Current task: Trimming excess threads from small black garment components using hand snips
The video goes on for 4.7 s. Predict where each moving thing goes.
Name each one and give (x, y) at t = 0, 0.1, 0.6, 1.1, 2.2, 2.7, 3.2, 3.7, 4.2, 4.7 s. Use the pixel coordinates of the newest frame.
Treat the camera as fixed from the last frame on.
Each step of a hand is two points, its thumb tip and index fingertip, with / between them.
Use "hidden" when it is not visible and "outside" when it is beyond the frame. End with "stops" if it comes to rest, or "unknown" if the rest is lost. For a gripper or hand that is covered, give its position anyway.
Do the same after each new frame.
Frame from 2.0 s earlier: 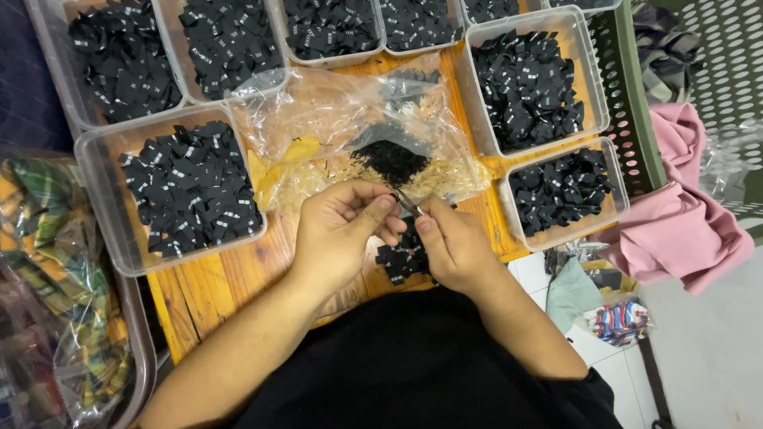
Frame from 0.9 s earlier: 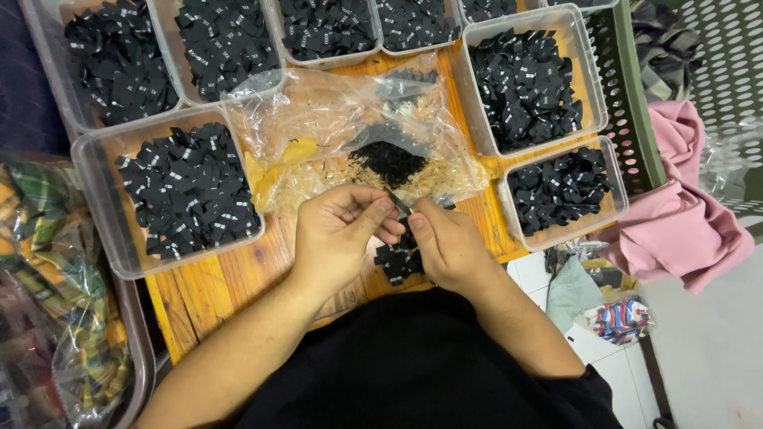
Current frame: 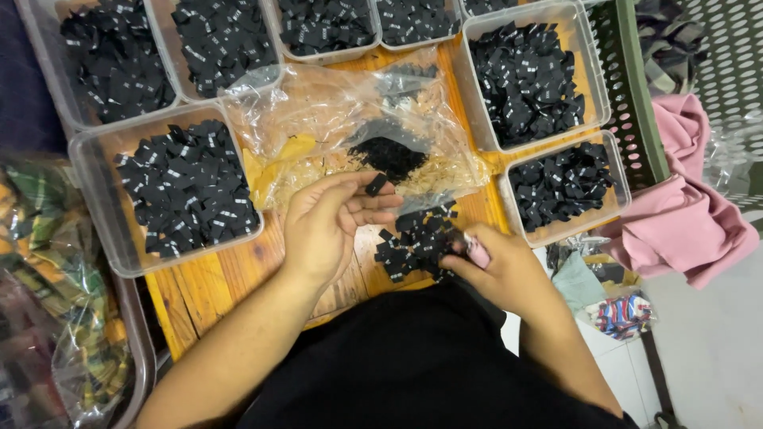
pink-handled thread snips: (472, 249) (472, 255) (469, 239) (460, 245) (495, 235) (490, 232) (488, 233) (488, 232) (491, 233) (464, 216)
small black fabric label: (376, 184) (378, 183) (378, 184) (377, 185) (312, 210) (257, 238) hidden hidden hidden hidden
small black fabric label: hidden hidden hidden hidden hidden hidden hidden hidden (405, 257) (422, 233)
left hand: (351, 184)/(377, 176) (353, 184)/(379, 176) (358, 189)/(378, 177) (359, 190)/(380, 178) (310, 224)/(314, 200) (307, 227)/(310, 235) (395, 260)/(396, 257) (394, 261)/(391, 261) (402, 257)/(407, 257) (412, 236)/(422, 235)
right hand: (448, 266)/(462, 246) (444, 273)/(467, 248) (442, 244)/(466, 234) (437, 257)/(462, 240) (481, 221)/(478, 242) (472, 223)/(485, 243) (472, 222)/(475, 234) (469, 221)/(476, 235) (467, 224)/(475, 234) (428, 220)/(426, 211)

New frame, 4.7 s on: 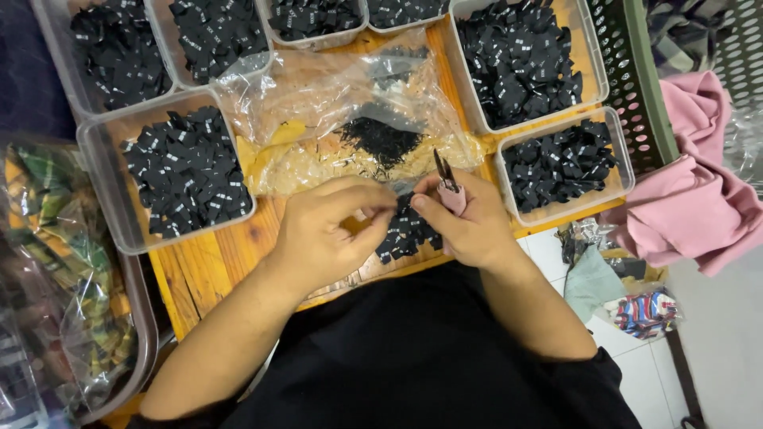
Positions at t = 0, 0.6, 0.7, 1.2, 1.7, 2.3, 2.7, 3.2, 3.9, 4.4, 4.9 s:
pink-handled thread snips: (451, 192) (439, 186) (435, 188) (435, 189) (428, 184) (393, 197) stops
small black fabric label: (399, 204) (389, 197) (386, 197) (383, 190) (390, 187) (376, 178) (379, 181) (381, 181) (380, 178) (379, 180) (381, 184)
left hand: (390, 207)/(398, 205) (392, 214)/(385, 176) (386, 205)/(382, 178) (380, 192)/(381, 170) (379, 189)/(382, 178) (369, 178)/(370, 171) (371, 183)/(371, 176) (375, 181)/(375, 176) (373, 176)/(376, 174) (371, 177)/(374, 173) (376, 185)/(378, 179)
right hand: (414, 197)/(413, 188) (408, 193)/(402, 185) (405, 195)/(399, 188) (401, 192)/(396, 183) (405, 184)/(399, 180) (406, 197)/(387, 214) (406, 193)/(390, 215) stops

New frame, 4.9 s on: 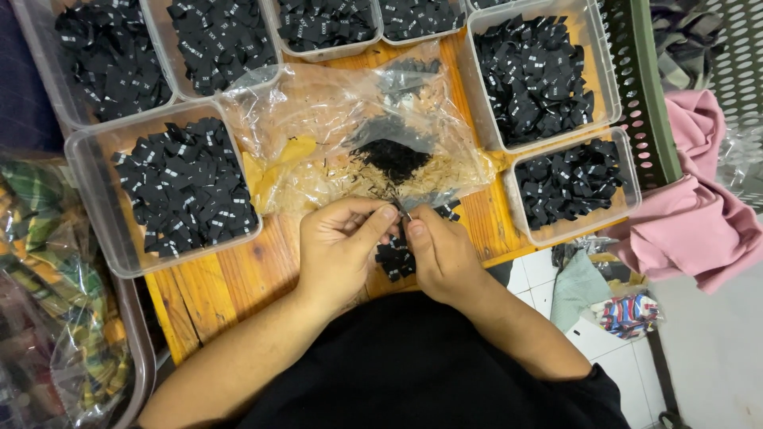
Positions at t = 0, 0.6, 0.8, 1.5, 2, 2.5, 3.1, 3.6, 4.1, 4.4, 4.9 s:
pink-handled thread snips: (407, 217) (452, 222) (452, 230) (452, 228) (447, 225) (450, 219) (416, 229) (413, 232) (410, 227) (408, 225) (404, 220)
small black fabric label: (396, 209) (411, 220) (410, 221) (406, 220) (407, 232) (405, 219) (396, 218) (395, 219) (394, 218) (393, 216) (388, 210)
left hand: (390, 209)/(392, 203) (407, 225)/(402, 210) (408, 229)/(404, 214) (401, 228)/(397, 215) (407, 240)/(414, 232) (399, 221)/(400, 205) (388, 219)/(392, 212) (389, 224)/(394, 218) (386, 221)/(391, 217) (385, 217)/(390, 214) (382, 211)/(387, 207)
right hand: (421, 217)/(406, 241) (422, 214)/(417, 206) (421, 221)/(418, 212) (420, 221)/(414, 217) (413, 228)/(414, 223) (418, 219)/(414, 212) (423, 230)/(409, 236) stops

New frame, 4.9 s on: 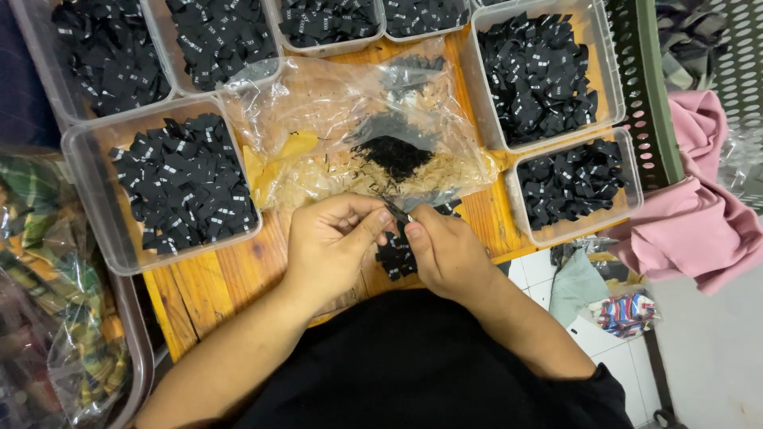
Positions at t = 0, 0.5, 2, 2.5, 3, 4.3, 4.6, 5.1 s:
pink-handled thread snips: (407, 219) (404, 214) (488, 220) (480, 225) (473, 236) (501, 189) (494, 198) (451, 214)
small black fabric label: hidden hidden hidden hidden (400, 254) (372, 190) (377, 191) (418, 222)
left hand: (385, 210)/(390, 207) (386, 207)/(389, 206) (374, 257)/(379, 247) (391, 251)/(399, 242) (400, 259)/(407, 258) (369, 193)/(371, 180) (370, 197)/(375, 179) (413, 229)/(419, 217)
right hand: (418, 219)/(411, 239) (416, 212)/(413, 237) (497, 217)/(473, 238) (488, 224)/(464, 244) (457, 238)/(453, 246) (492, 194)/(468, 192) (509, 192)/(469, 207) (464, 217)/(449, 241)

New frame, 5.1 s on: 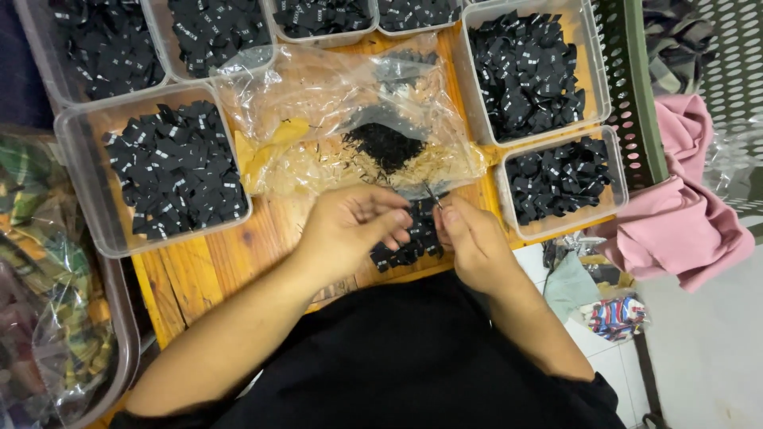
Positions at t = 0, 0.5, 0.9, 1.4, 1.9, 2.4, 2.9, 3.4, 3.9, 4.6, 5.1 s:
pink-handled thread snips: (438, 204) (422, 211) (418, 212) (413, 211) (409, 211) (405, 211) (403, 210) (398, 202) (416, 184) (434, 206) (426, 202)
small black fabric label: (404, 210) (391, 192) (392, 198) (391, 200) (388, 201) (386, 200) (386, 199) (382, 191) (376, 179) (381, 190) (376, 189)
left hand: (399, 216)/(405, 205) (384, 196)/(389, 187) (389, 202)/(392, 196) (387, 205)/(391, 200) (384, 206)/(388, 201) (383, 205)/(386, 202) (383, 204)/(385, 201) (381, 195)/(382, 197) (371, 183)/(377, 177) (375, 191)/(377, 179) (370, 193)/(368, 182)
right hand: (450, 206)/(435, 231) (428, 215)/(423, 221) (426, 217)/(420, 224) (419, 219)/(415, 226) (416, 217)/(412, 225) (412, 217)/(410, 223) (411, 214)/(409, 227) (409, 206)/(407, 222) (429, 186)/(424, 217) (402, 207)/(407, 204) (390, 202)/(392, 196)

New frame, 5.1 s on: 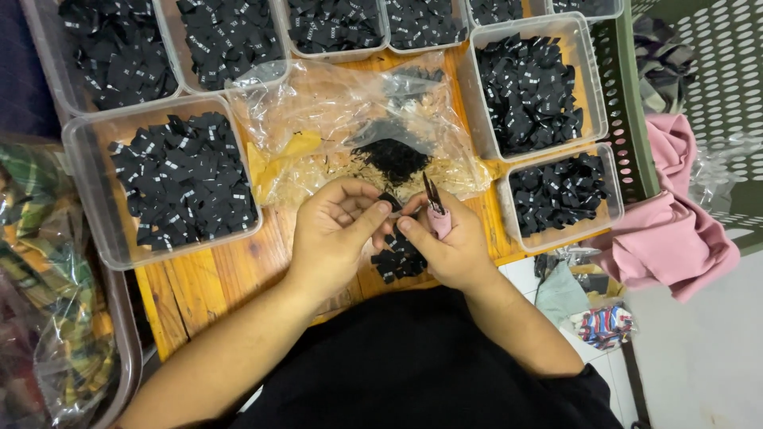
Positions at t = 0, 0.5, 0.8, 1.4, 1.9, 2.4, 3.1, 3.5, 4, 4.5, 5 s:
pink-handled thread snips: (438, 214) (438, 210) (438, 212) (446, 208) (446, 205) (449, 208) (472, 221) (479, 227) (464, 228) (449, 240) (443, 211)
small black fabric label: (390, 201) (395, 204) (395, 209) (399, 209) (397, 211) (349, 207) hidden hidden hidden hidden hidden
small black fabric label: hidden hidden hidden hidden hidden hidden hidden hidden (401, 251) (406, 246) (402, 215)
left hand: (384, 206)/(381, 195) (392, 209)/(386, 203) (393, 212)/(396, 188) (387, 209)/(388, 198) (373, 203)/(388, 196) (343, 209)/(325, 175) (380, 262)/(383, 260) (380, 255)/(386, 246) (393, 252)/(398, 248) (400, 247)/(410, 245) (397, 223)/(401, 207)
right hand: (402, 214)/(404, 208) (402, 210)/(406, 200) (406, 215)/(405, 208) (414, 215)/(410, 202) (413, 210)/(411, 203) (420, 211)/(416, 197) (443, 221)/(441, 201) (449, 230)/(445, 211) (435, 233)/(433, 219) (411, 245)/(413, 237) (411, 216)/(409, 207)

